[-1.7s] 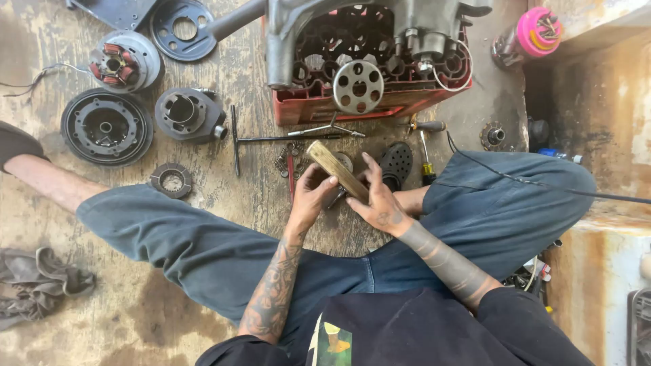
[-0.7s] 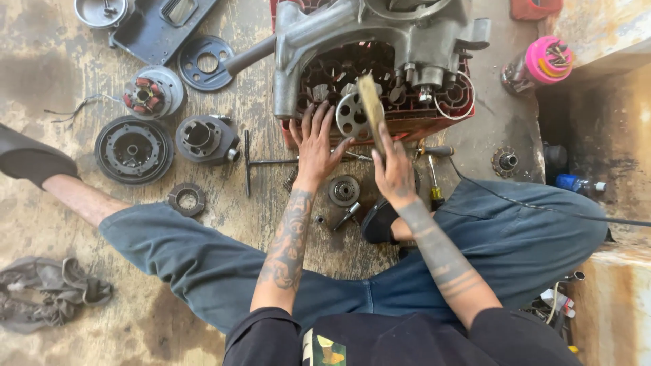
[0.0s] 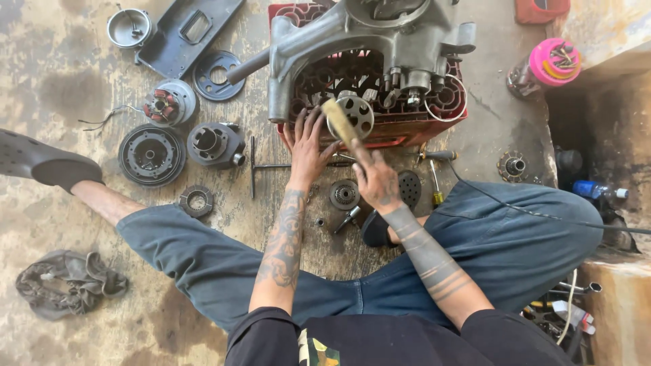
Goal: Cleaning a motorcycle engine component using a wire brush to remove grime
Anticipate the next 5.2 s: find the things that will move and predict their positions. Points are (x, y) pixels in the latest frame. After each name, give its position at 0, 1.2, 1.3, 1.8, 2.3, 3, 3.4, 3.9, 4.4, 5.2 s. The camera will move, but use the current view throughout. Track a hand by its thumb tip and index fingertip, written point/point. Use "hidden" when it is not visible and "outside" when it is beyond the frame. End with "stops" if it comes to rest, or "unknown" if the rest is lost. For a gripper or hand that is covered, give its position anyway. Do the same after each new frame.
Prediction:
wooden-handled wire brush: (347, 133) (367, 114) (360, 130) (351, 132) (361, 133) (363, 128) (355, 134) (364, 123) stops
right hand: (354, 164)/(354, 140) (367, 149)/(373, 122) (363, 164)/(366, 138) (356, 164)/(359, 138) (361, 167)/(366, 140) (366, 160)/(370, 132) (360, 168)/(363, 138) (367, 155)/(370, 127) stops

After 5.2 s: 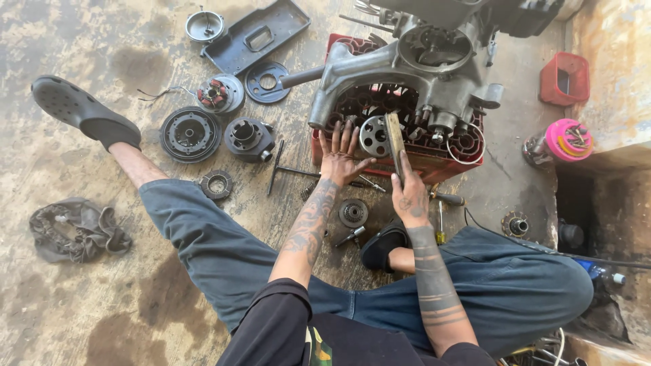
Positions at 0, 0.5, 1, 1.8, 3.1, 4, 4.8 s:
wooden-handled wire brush: (397, 145) (387, 152) (380, 155) (384, 154) (399, 152) (384, 152) (385, 152)
right hand: (392, 175)/(401, 150) (385, 180)/(391, 154) (379, 185)/(386, 158) (380, 183)/(389, 155) (393, 182)/(405, 155) (380, 182)/(390, 154) (380, 179)/(389, 151)

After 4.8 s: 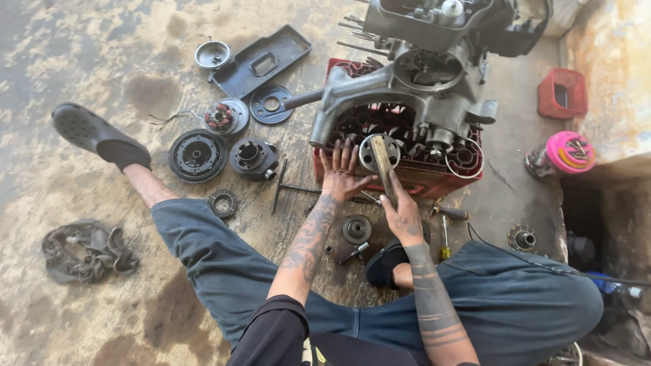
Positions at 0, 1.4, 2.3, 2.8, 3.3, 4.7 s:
wooden-handled wire brush: (384, 169) (388, 168) (398, 169) (400, 171) (388, 172) (379, 173)
left hand: (376, 179)/(357, 146) (376, 180)/(356, 145) (372, 179)/(357, 146) (370, 185)/(357, 146) (362, 185)/(357, 145) (364, 189)/(357, 146)
right hand: (381, 195)/(389, 168) (384, 196)/(394, 170) (392, 197)/(405, 170) (392, 197)/(403, 172) (384, 202)/(394, 174) (378, 199)/(387, 173)

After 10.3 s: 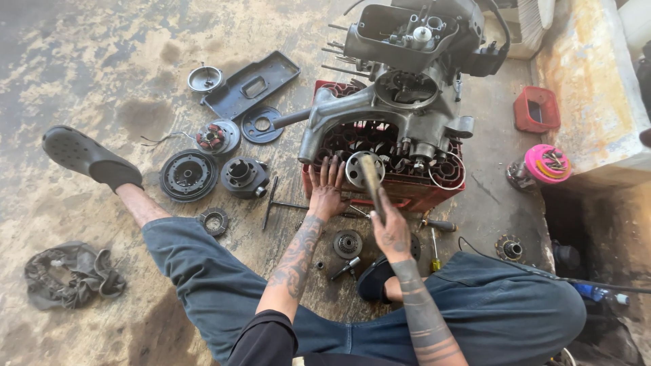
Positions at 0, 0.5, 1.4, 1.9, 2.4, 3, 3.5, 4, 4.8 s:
wooden-handled wire brush: (373, 186) (370, 186) (373, 187) (377, 186) (383, 183) (366, 188) (382, 179) (416, 164) (449, 152)
round metal clutch drum with holes: (365, 170) (365, 170) (365, 170) (365, 170) (365, 170) (365, 170) (365, 170) (365, 170) (394, 152)
left hand: (351, 204)/(343, 162) (350, 203)/(343, 161) (349, 203)/(343, 162) (348, 202)/(342, 161) (352, 203)/(342, 161) (351, 203)/(343, 163) (360, 199)/(344, 162) (356, 198)/(344, 162) (408, 179)/(386, 138)
right hand: (372, 212)/(379, 187) (370, 211)/(376, 187) (372, 213)/(379, 188) (375, 209)/(383, 186) (379, 208)/(390, 184) (367, 216)/(374, 191) (377, 205)/(388, 180) (405, 194)/(421, 170) (432, 184)/(457, 163)

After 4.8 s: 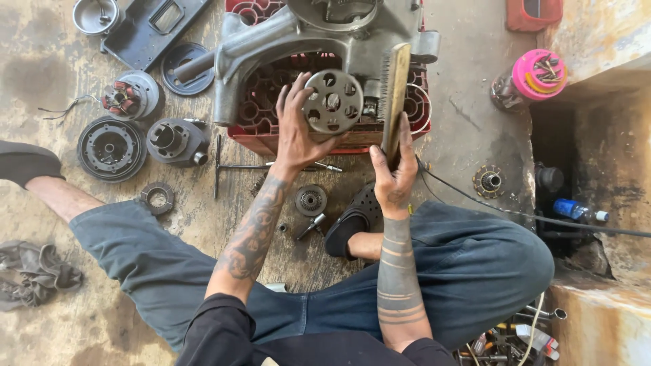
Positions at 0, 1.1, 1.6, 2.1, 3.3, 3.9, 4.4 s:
wooden-handled wire brush: (395, 100) (283, 135) (201, 220) (224, 242) hidden (62, 180) (100, 190)
round metal clutch drum with holes: (332, 102) (248, 187) (207, 229) (225, 264) (110, 216) (163, 244) (116, 174)
left hand: (350, 137)/(312, 87) (238, 226)/(209, 174) (167, 245)/(191, 216) (164, 259)/(223, 233) (28, 205)/(116, 173) (95, 225)/(176, 204) outside/(94, 131)
right hand: (376, 147)/(404, 116) (294, 181)/(296, 138) (223, 240)/(207, 206) (243, 257)/(228, 229) (544, 147)/(573, 111) (81, 203)/(38, 154) (125, 207)/(74, 168)

